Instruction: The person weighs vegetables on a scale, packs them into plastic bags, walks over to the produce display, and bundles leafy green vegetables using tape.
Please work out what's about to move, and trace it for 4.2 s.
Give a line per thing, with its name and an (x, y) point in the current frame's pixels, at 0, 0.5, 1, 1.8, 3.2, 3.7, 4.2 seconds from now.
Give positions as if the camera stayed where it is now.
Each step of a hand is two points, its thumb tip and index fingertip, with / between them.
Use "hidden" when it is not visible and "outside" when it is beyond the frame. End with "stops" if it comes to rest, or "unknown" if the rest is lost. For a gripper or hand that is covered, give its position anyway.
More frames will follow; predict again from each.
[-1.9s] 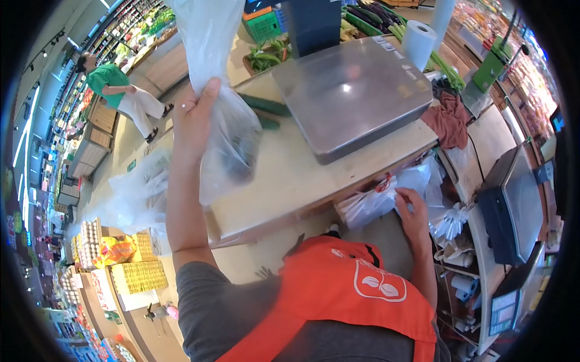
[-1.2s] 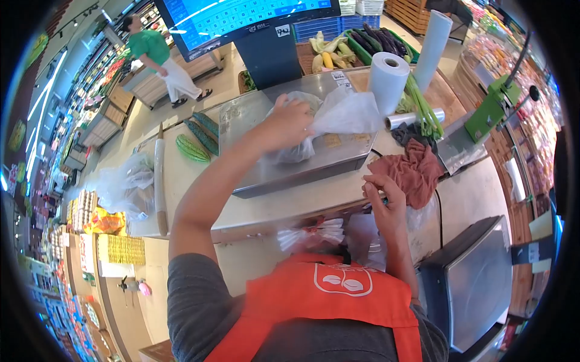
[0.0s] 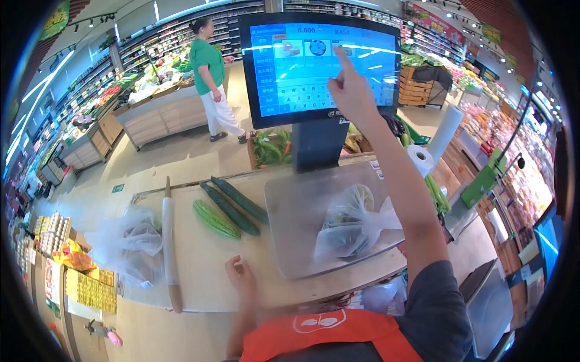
left hand: (244, 261)/(240, 260) (247, 259)/(243, 263) (242, 257)/(239, 254) (290, 260)/(279, 255) (202, 235)/(198, 230) (209, 238)/(203, 234) (217, 239)/(206, 235)
right hand: (333, 83)/(338, 52) (350, 85)/(349, 57) (424, 238)/(422, 243) (415, 248)/(424, 237) (222, 241)/(219, 221) (222, 239)/(222, 224) (294, 307)/(294, 301)

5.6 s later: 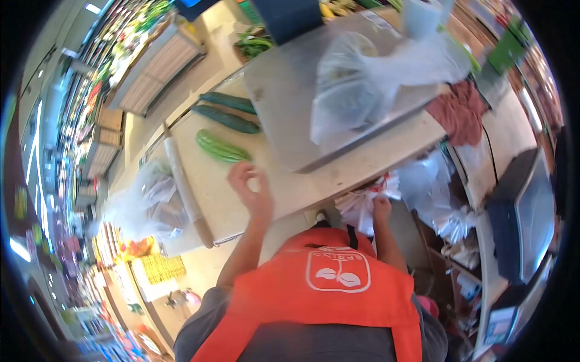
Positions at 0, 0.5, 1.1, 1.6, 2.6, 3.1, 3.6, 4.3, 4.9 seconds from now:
small clear bag of green vegetables: (353, 86) (353, 86) (353, 86) (353, 86) (275, 149) (240, 200) (218, 201) (202, 204) (216, 199)
large translucent plastic bag: hidden (408, 239) (420, 195) (378, 187) (205, 215) (211, 214) (194, 218) (184, 217) (183, 231)
left hand: (261, 172)/(246, 164) (401, 238)/(410, 213) (429, 223)/(437, 220) (381, 246)/(379, 232) (144, 230)/(152, 228) (174, 239)/(181, 226) (128, 240)/(132, 228) (139, 252)/(129, 233) (118, 264)/(110, 252)
right hand: (375, 197)/(375, 199) (426, 254)/(432, 264) (420, 238)/(433, 226) (419, 232)/(434, 197) (239, 86)/(237, 93) (204, 169)/(203, 172) (214, 219)/(204, 206) (194, 211)/(181, 200) (202, 288)/(188, 279)

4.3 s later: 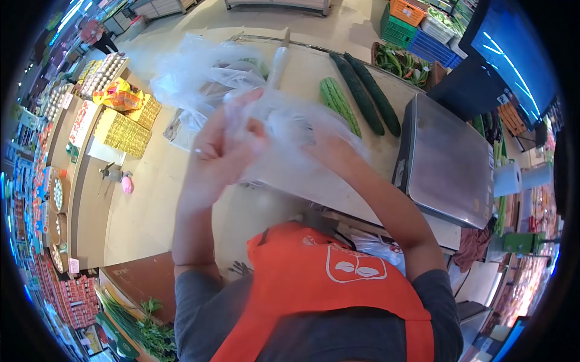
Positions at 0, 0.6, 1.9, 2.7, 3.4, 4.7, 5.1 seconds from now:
light green bitter melon: (340, 107) (340, 107) (340, 107) (451, 131) (460, 166) stops
large translucent plastic bag: (290, 140) (271, 150) (277, 157) (291, 149) stops
left hand: (258, 140)/(261, 102) (157, 112)/(156, 86) (197, 176)/(198, 175) (214, 177)/(199, 132) (377, 168)/(372, 166) (369, 164)/(370, 168) (369, 187)/(355, 180)
right hand: (302, 144)/(295, 121) (256, 234)/(237, 208) (324, 128)/(327, 109) (455, 154)/(469, 124) (510, 165)/(517, 149) (497, 225)/(498, 219) (473, 228)/(486, 216)

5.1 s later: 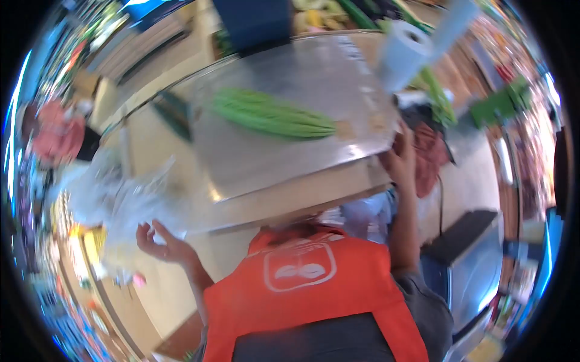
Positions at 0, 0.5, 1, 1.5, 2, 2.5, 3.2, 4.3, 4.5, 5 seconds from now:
light green bitter melon: (272, 113) (272, 113) (272, 113) (272, 113) (186, 117) (148, 246) (154, 222) (144, 204) stops
pair of dark green cucumbers: (174, 115) (174, 115) (174, 115) (174, 115) (174, 115) (174, 115) (174, 115) (189, 107) (189, 112) (178, 94)
large translucent plastic bag: (145, 204) (145, 204) (149, 224) (152, 219) (165, 212) (162, 214) (144, 223) (157, 206) stops
white price label: hidden (349, 178) (153, 167) (163, 161) stops
left hand: (154, 223)/(142, 226) (151, 225)/(154, 223) (171, 245)/(169, 243) (157, 252)/(149, 239) (142, 215)/(136, 202) (144, 254)/(142, 241) (100, 257)/(100, 253) (131, 260)/(121, 258) (146, 238)/(141, 234) (127, 249)/(128, 252)
right hand: (387, 148)/(399, 120) (353, 185)/(358, 151) (153, 166)/(154, 152) (169, 156)/(161, 126) (176, 150)/(174, 99) (156, 256)/(129, 249) (156, 216)/(137, 220) (179, 125)/(182, 88) (175, 130)/(181, 96) (165, 130)/(157, 82)

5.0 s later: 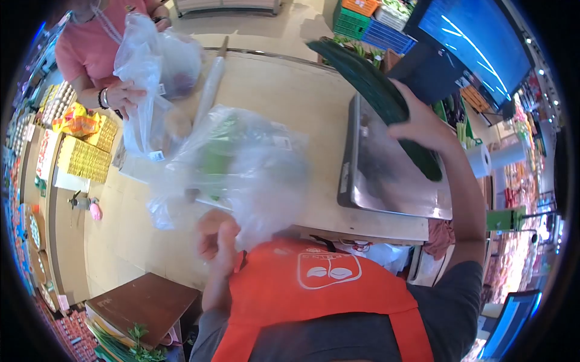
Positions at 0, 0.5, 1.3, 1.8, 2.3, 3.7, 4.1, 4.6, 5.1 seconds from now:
pair of dark green cucumbers: (381, 100) (408, 161) (414, 164) (414, 164) (414, 164) (414, 164) (414, 164) (407, 155) (195, 239)
large translucent plastic bag: (240, 172) (240, 172) (240, 172) (240, 172) (240, 172) (238, 174) (235, 173) (227, 185) (214, 203)
white price label: hidden hidden hidden hidden hidden (262, 118) (252, 131) stops
left hand: (231, 224)/(229, 227) (366, 202)/(362, 208) (322, 192)/(320, 203) (328, 196)/(323, 206) (326, 192)/(322, 197) (264, 195)/(261, 200) (261, 196)/(261, 194) (173, 211)/(143, 215) (152, 189)/(164, 179)
right hand: (391, 132)/(390, 81) (426, 190)/(439, 151) (482, 170)/(486, 160) (475, 37)/(478, 11) (486, 187)/(479, 188) (268, 114)/(265, 93) (272, 118)/(270, 88) (398, 164)/(402, 121) (166, 291)/(116, 209)

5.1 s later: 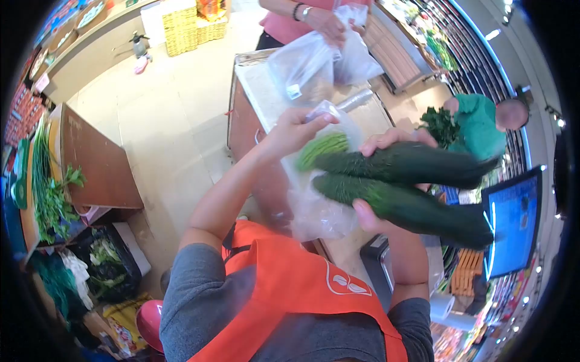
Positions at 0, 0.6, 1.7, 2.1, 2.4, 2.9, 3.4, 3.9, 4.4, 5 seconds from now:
pair of dark green cucumbers: (403, 186) (336, 174) (360, 144) (357, 136) (357, 142) (339, 141) stops
large translucent plastic bag: (322, 172) (347, 145) (364, 161) (356, 156) (357, 162) (349, 158) stops
folded translucent plastic bag: hidden hidden hidden hidden hidden (317, 320) (316, 322) (304, 333) (354, 307) (380, 265)
left hand: (330, 119)/(334, 124) (323, 95)/(330, 98) (305, 142)/(305, 129) (334, 179)/(351, 161) (338, 180)/(346, 163) (347, 252)/(355, 241) (355, 297)/(365, 293) (320, 306)/(324, 299) (352, 289)/(350, 284) (354, 254)/(357, 252)
right hand: (378, 194)/(403, 122) (348, 180)/(329, 158) (329, 192)/(334, 182) (315, 256)/(314, 247) (306, 328)/(303, 325) (321, 317)/(320, 314) (302, 331)/(305, 330) (318, 325)/(316, 326) (370, 314)/(371, 315) (391, 277)/(396, 281)

